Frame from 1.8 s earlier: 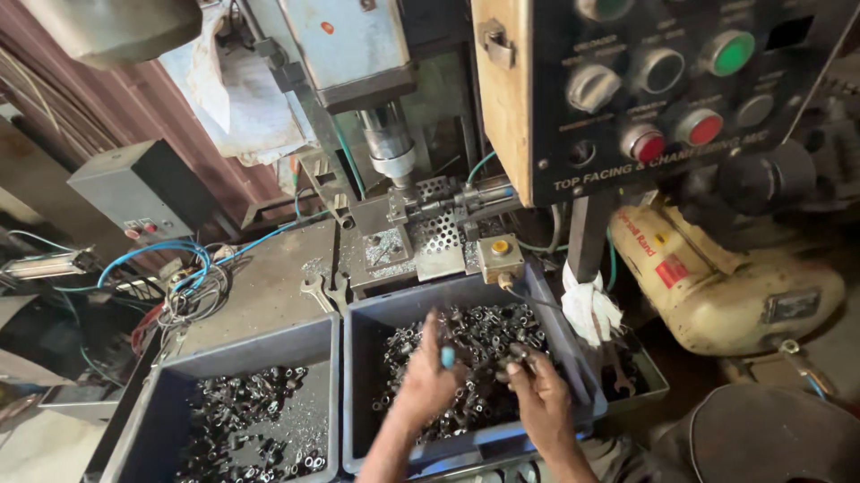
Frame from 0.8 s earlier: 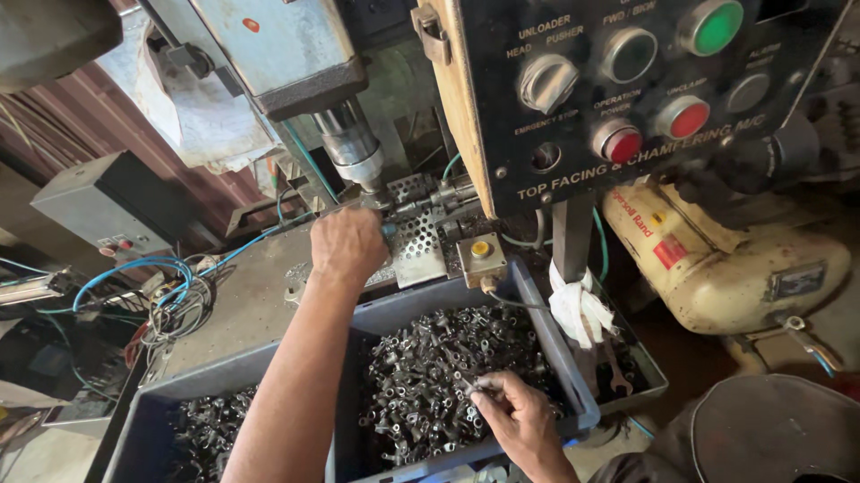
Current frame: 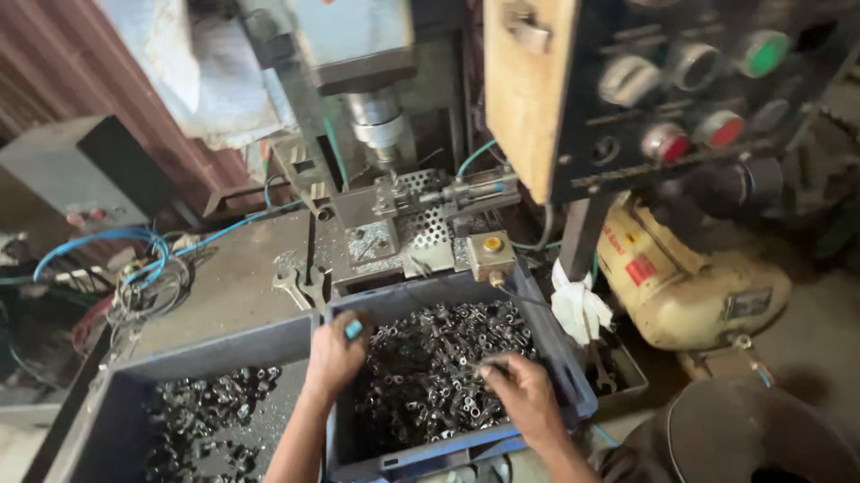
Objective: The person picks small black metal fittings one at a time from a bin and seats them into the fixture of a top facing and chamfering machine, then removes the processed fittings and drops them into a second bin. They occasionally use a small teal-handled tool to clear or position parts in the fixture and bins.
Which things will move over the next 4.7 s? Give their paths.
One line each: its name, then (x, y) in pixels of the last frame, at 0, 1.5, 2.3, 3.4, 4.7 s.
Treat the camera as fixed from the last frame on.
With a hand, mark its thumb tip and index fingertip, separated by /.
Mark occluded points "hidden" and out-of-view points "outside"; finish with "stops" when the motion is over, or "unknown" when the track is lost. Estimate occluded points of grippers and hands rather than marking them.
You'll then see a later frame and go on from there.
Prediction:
teal-handled metal tool: (357, 325) (367, 339) (329, 346) (235, 360) (417, 376)
small black metal fitting: (489, 366) (402, 201) stops
left hand: (368, 328)/(367, 315) (363, 350)/(369, 326) (327, 360)/(330, 337) (240, 388)/(243, 388) (451, 382)/(451, 384)
right hand: (485, 371)/(481, 364) (431, 226)/(433, 216) (470, 372)/(483, 342) (478, 375)/(483, 356) (474, 395)/(470, 365)

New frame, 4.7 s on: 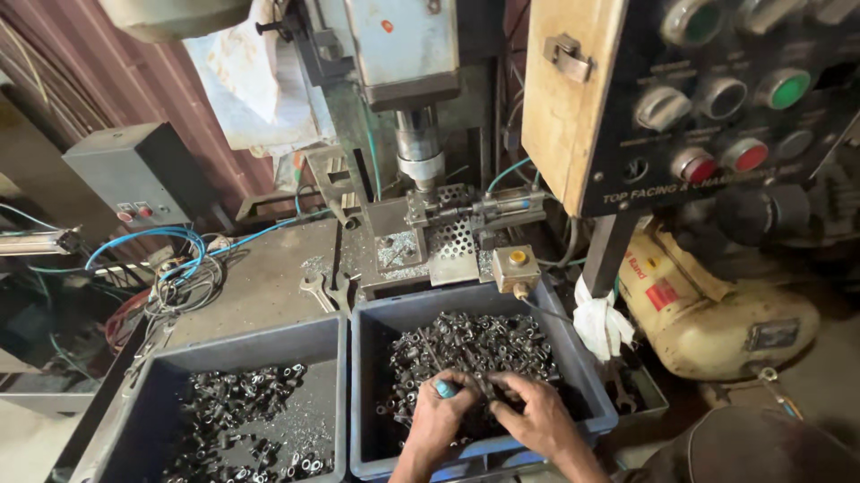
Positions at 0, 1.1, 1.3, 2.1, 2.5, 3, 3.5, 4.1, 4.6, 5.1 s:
teal-handled metal tool: (441, 382) (423, 230) (436, 230) (396, 309) (400, 356) (398, 351) stops
small black metal fitting: (484, 386) (506, 378) (508, 381) (509, 374) (467, 314) (450, 222) (461, 223) (452, 218) (435, 214) (435, 214)
left hand: (474, 391)/(474, 393) (408, 238)/(411, 232) (417, 234)/(414, 238) (400, 321)/(398, 310) (397, 368)/(400, 348) (393, 366)/(400, 344) (394, 369)/(399, 342) (391, 368)/(398, 344) (393, 364)/(399, 341) (393, 362)/(398, 338)
right hand: (495, 406)/(493, 376) (496, 388)/(498, 380) (497, 390)/(497, 383) (501, 380)/(501, 374) (485, 316)/(479, 312) (465, 222)/(473, 221) (477, 220)/(477, 219) (468, 216)/(470, 213) (456, 231)/(458, 221) (516, 262)/(528, 245)

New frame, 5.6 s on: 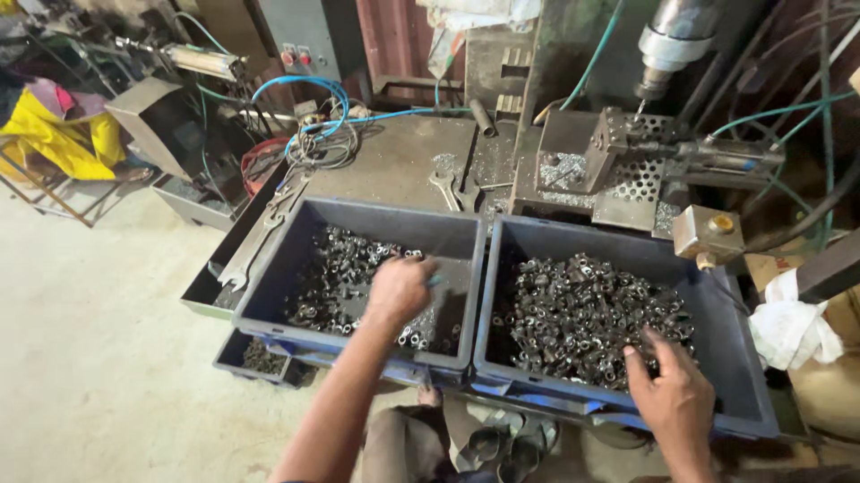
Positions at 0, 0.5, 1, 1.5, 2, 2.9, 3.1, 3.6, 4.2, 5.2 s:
teal-handled metal tool: (434, 276) (395, 306) (430, 269) (551, 353) (538, 300) (531, 326) (527, 311) (621, 155) (560, 180) (540, 286)
small black metal fitting: hidden hidden (468, 293) (619, 368) (753, 332) (769, 342) (758, 341) (763, 347) (756, 350) (636, 159)
left hand: (426, 282)/(435, 270) (380, 308)/(379, 312) (456, 288)/(455, 282) (587, 349)/(587, 351) (535, 331)/(546, 298) (526, 341)/(534, 309) (530, 314)/(537, 299) (606, 159)/(613, 151) (574, 194)/(572, 186) (535, 297)/(544, 276)
right hand: (630, 353)/(646, 334) (626, 350)/(639, 334) (620, 350)/(634, 330) (605, 372)/(614, 351) (722, 330)/(725, 320) (747, 343)/(758, 339) (737, 345)/(744, 341) (727, 348)/(731, 343) (719, 350)/(723, 343) (649, 161)/(653, 159)

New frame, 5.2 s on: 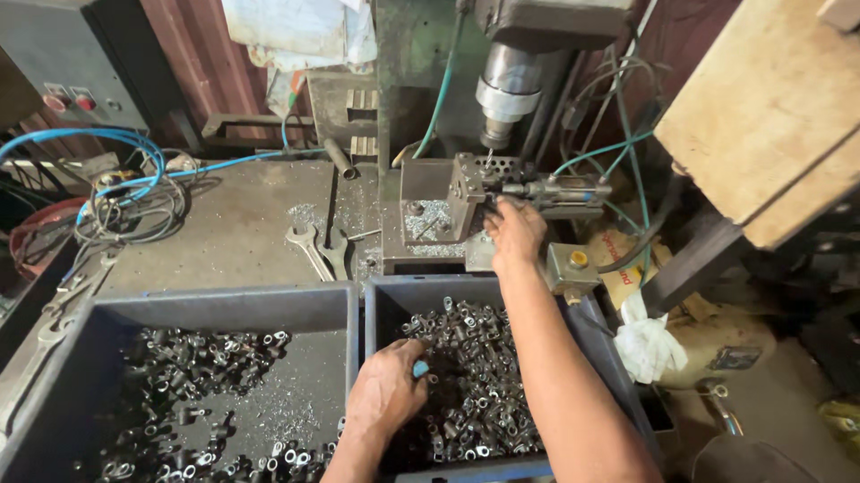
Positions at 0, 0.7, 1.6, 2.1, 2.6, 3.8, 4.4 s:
teal-handled metal tool: (425, 358) (424, 355) (408, 334) (408, 331) (309, 351) hidden (374, 365)
left hand: (422, 372)/(427, 345) (420, 369)/(425, 342) (407, 351)/(408, 319) (404, 350)/(407, 318) (318, 356)/(317, 330) (222, 399)/(216, 409) (400, 377)/(388, 357)
right hand: (502, 200)/(505, 198) (557, 269)/(571, 249) (436, 364)/(449, 314) (477, 409)/(468, 368) (540, 393)/(551, 366) (539, 389)/(548, 369) (537, 390)/(536, 370)

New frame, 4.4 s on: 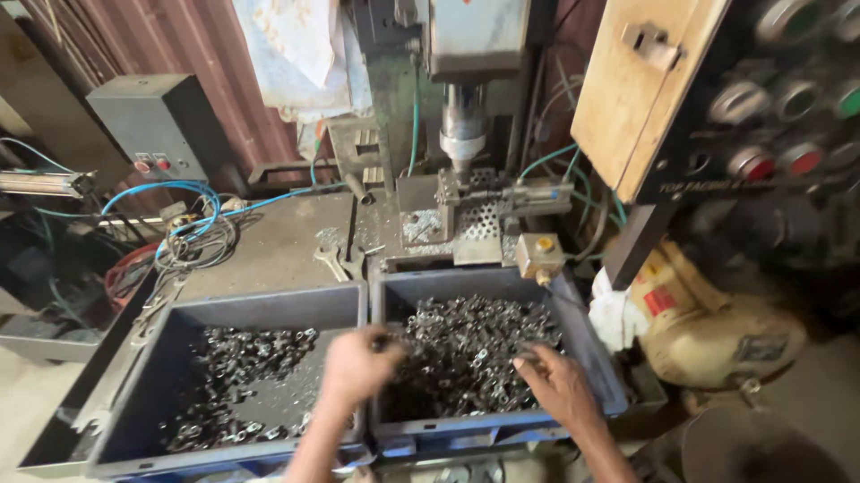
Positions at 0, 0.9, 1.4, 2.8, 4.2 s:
teal-handled metal tool: (378, 343) (451, 321) (449, 210) (415, 331) (409, 317)
small black metal fitting: (398, 346) (543, 346) (545, 341) (479, 219) (466, 194)
left hand: (398, 351)/(390, 338) (470, 326)/(452, 292) (443, 217)/(443, 205) (415, 337)/(420, 316) (409, 331)/(414, 312)
right hand: (520, 362)/(522, 348) (525, 355)/(524, 352) (527, 356)/(529, 348) (489, 216)/(489, 217) (515, 347)/(533, 306)

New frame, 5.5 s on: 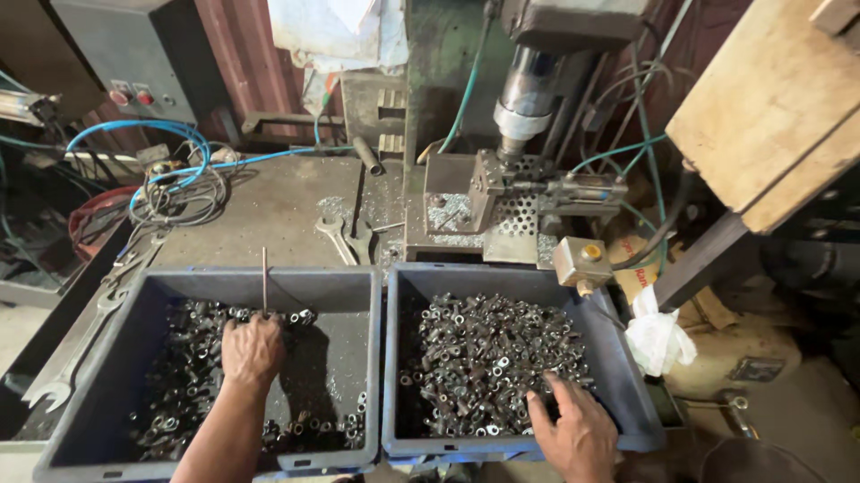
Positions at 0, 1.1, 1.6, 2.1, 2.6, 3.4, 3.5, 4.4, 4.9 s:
teal-handled metal tool: (265, 309) (290, 299) (514, 359) (497, 334) (498, 210) (434, 310) (428, 337) (442, 333) (442, 331)
small black metal fitting: hidden hidden (565, 384) (575, 380) (563, 385) (565, 380) (559, 365) (514, 195) (511, 184)
left hand: (271, 330)/(273, 325) (330, 313)/(329, 306) (550, 387)/(553, 375) (507, 360)/(494, 291) (488, 212)/(490, 200) (444, 316)/(445, 301) (430, 341)/(441, 320) (434, 349)/(442, 327) (433, 347)/(441, 329)
right hand: (533, 395)/(548, 373) (528, 394)/(540, 367) (559, 384)/(549, 377) (577, 386)/(572, 375) (559, 398)/(559, 393) (560, 390)/(551, 381) (557, 373)/(546, 365) (519, 191)/(522, 190) (573, 261)/(589, 231)

